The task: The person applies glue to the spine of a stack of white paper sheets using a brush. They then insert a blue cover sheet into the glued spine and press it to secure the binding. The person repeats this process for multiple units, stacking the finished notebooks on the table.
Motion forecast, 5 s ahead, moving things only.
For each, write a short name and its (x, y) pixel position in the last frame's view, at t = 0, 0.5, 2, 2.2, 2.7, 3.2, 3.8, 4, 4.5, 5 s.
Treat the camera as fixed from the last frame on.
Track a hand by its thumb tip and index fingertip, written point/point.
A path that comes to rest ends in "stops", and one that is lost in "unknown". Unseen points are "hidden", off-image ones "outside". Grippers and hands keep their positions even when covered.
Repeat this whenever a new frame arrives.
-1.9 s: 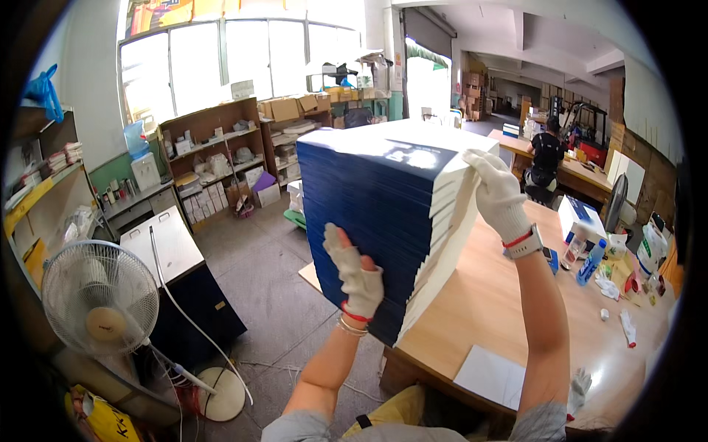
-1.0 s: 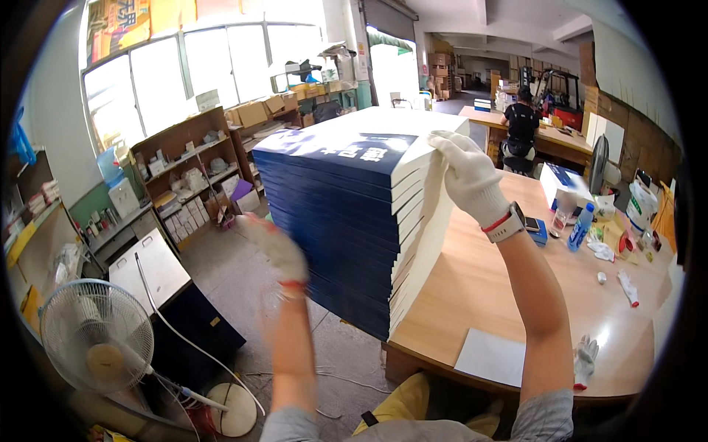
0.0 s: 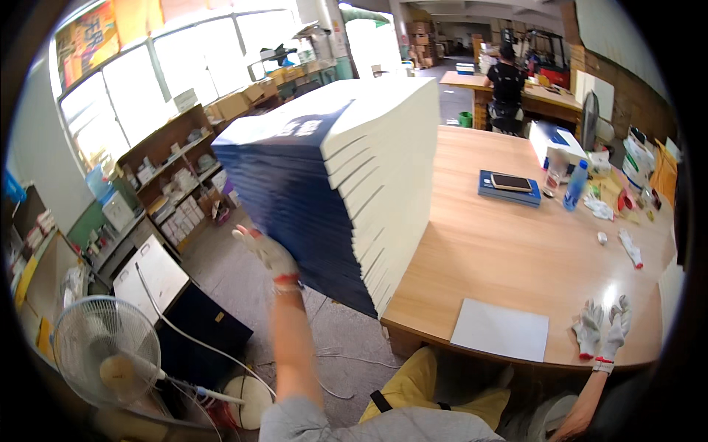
left hand: (250, 229)/(238, 223) (411, 328)/(377, 307) (394, 327)/(380, 308) (319, 297)/(284, 272) (327, 299)/(300, 280) (339, 304)/(326, 291) (278, 272)/(288, 260) (257, 272)/(258, 264) (251, 245)/(264, 237) (255, 266)/(272, 252)
right hand: (615, 315)/(623, 299) (602, 334)/(608, 323) (601, 343)/(606, 332) (599, 345)/(605, 333) (597, 342)/(602, 330) (602, 343)/(607, 331) (605, 341)/(610, 330) (608, 342)/(613, 331) (605, 340)/(611, 329) (600, 331)/(606, 320)

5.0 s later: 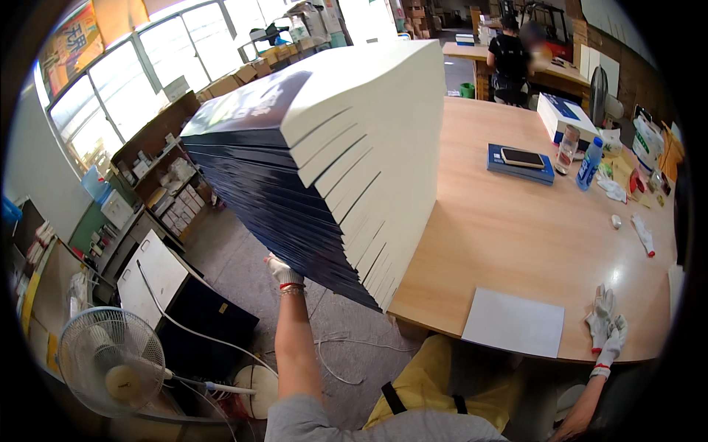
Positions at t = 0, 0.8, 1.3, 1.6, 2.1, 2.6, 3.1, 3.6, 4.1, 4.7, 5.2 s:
single white sheet: (514, 323) (514, 323) (514, 323) (514, 323) (541, 338) (599, 341) (602, 345) (601, 343) (603, 347) (593, 355) (605, 346)
left hand: (262, 254)/(279, 238) (195, 172)/(220, 161) (180, 170)/(186, 163) (442, 381)/(455, 347) (485, 351)/(507, 335) (560, 360)/(575, 339) (564, 362)/(580, 342) (563, 362)/(579, 341) (561, 371)/(580, 348) (553, 374)/(572, 354) (567, 367)/(586, 345)

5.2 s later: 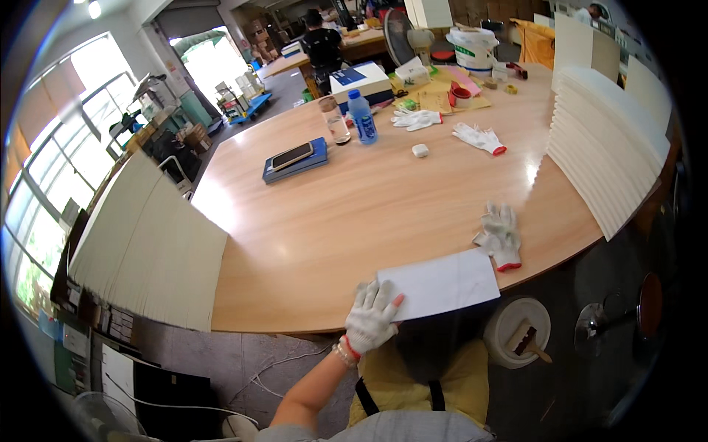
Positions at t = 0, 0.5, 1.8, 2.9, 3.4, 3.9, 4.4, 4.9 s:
small white earbud case: (420, 150) (420, 150) (420, 150) (420, 150) (415, 159) (336, 144) (336, 144) hidden
left hand: (396, 324)/(402, 296) (402, 316)/(405, 291) (404, 335)/(408, 303) (389, 303)/(372, 283) (394, 310)/(374, 283) (395, 278)/(386, 253) (522, 213)/(519, 192) (534, 147)/(531, 138)
right hand: (477, 414)/(479, 411) (502, 405)/(503, 403) (488, 389)/(485, 392) (488, 198)/(485, 188) (410, 159)/(413, 151) (554, 218)/(540, 205) (641, 239)/(639, 235) (644, 198)/(635, 204)

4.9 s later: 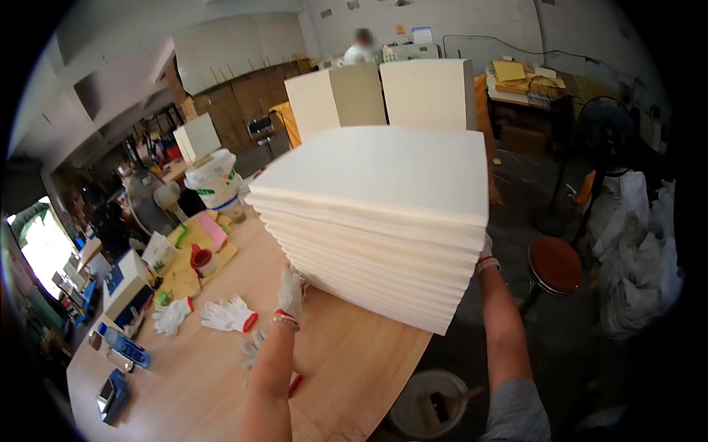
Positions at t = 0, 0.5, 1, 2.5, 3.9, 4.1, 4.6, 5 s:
staggered stack of white paper: (376, 219) (363, 265) (384, 303) stops
wooden-handled glue brush: (444, 406) (444, 406) (444, 406) (438, 394) (462, 419) (483, 411) (499, 399) (511, 301)
round white bucket lid: (429, 403) (429, 403) (429, 403) (408, 399) (413, 418) (422, 404) (427, 404) (452, 413)
left hand: (302, 277)/(297, 264) (284, 304)/(287, 288) (233, 336)/(229, 320) (403, 441)/(403, 432) outside (422, 437)/(417, 431) (432, 438)/(432, 432) outside/(429, 439)
right hand: (477, 215)/(468, 225) (485, 254)/(465, 257) (491, 310)/(487, 300) (439, 393)/(441, 390) (480, 389)/(476, 398) (506, 385)/(501, 392) (526, 382)/(521, 388) (557, 318)/(540, 314)

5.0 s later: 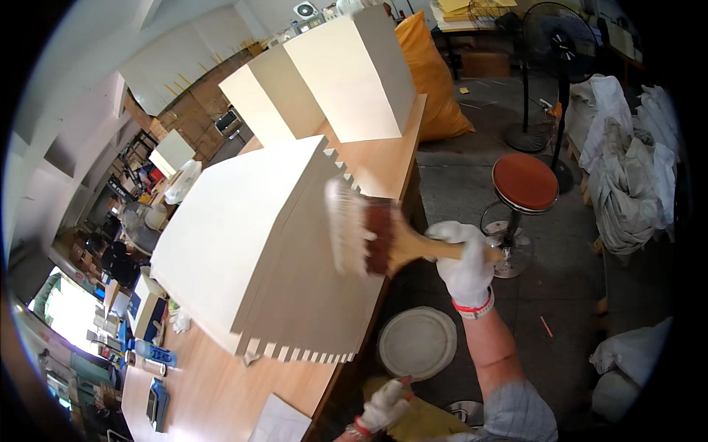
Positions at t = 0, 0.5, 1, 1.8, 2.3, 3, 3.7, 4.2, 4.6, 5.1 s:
wooden-handled glue brush: (389, 236) (370, 329) (386, 260) (394, 206) (374, 405) outside (384, 329) (354, 357) (346, 427) (308, 405)
left hand: (409, 397)/(408, 379) (173, 329)/(156, 301) (210, 252)/(218, 234) (222, 257)/(226, 229) (218, 257)/(223, 232) (220, 259)/(223, 230) (212, 258)/(219, 231) (212, 250)/(220, 224) (209, 255)/(220, 234) (220, 253)/(229, 229)
right hand: (464, 247)/(447, 244) (400, 319)/(403, 321) (382, 288)/(380, 279) (395, 204)/(390, 199) (393, 356)/(399, 357) (349, 415)/(343, 424) (385, 354)/(376, 350) (365, 375)/(354, 370) (370, 417)/(365, 414) (349, 385)/(346, 386)

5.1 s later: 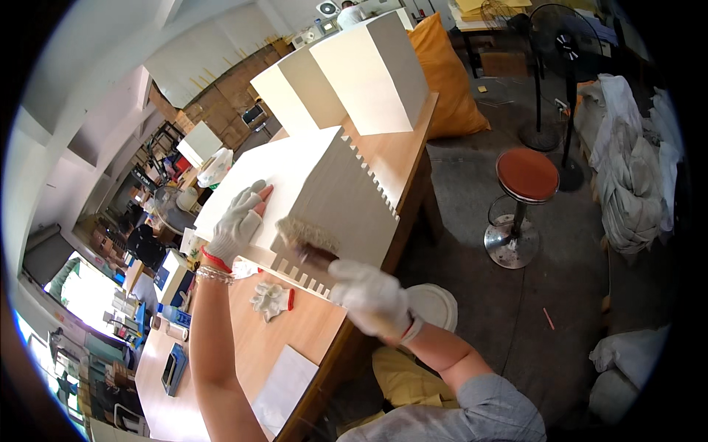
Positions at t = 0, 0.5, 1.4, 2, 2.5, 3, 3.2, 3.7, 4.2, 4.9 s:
wooden-handled glue brush: (317, 256) (306, 299) (371, 161) (380, 174) (400, 185) (409, 186) (410, 177) (373, 233) (338, 320) (335, 323)
left hand: (262, 208)/(270, 192) (258, 212)/(267, 195) (249, 212)/(261, 198) (256, 214)/(263, 200) (253, 209)/(263, 198) (243, 207)/(256, 196) (244, 205)/(258, 195) (247, 206)/(259, 195) (244, 211)/(252, 202) (250, 213)/(256, 197)
right hand: (350, 303)/(346, 298) (352, 332)/(352, 331) (395, 162)/(401, 156) (408, 178)/(409, 175) (417, 195)/(418, 193) (423, 202)/(427, 200) (422, 192)/(427, 188) (392, 260)/(391, 258) (366, 343)/(358, 339) (368, 347)/(362, 346)

